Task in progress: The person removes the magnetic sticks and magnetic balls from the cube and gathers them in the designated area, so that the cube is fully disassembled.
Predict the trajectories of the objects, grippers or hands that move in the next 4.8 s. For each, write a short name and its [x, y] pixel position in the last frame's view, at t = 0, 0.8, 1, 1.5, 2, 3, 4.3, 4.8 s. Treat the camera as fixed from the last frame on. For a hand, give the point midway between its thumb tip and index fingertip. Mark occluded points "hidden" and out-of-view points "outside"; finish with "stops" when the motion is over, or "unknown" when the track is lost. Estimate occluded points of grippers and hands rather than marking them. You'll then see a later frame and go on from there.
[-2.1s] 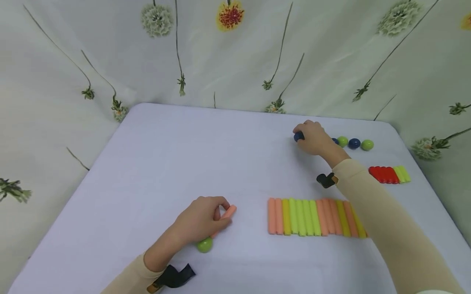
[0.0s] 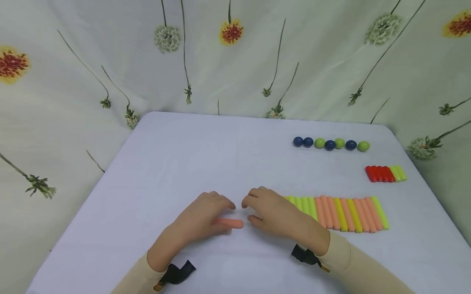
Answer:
green magnetic ball: hidden [233, 206] [240, 210] [241, 222] [266, 204] [342, 148] [371, 146] [372, 146]
long salmon-pink magnetic stick: [227, 223] [222, 231] [224, 233] [224, 223] [230, 221] [231, 215] stops
left hand: [223, 216] [226, 205] [224, 212] [220, 222] [226, 218] stops
right hand: [237, 213] [242, 210] [234, 210] [230, 220] [254, 205] [329, 145] [363, 144] [364, 144]

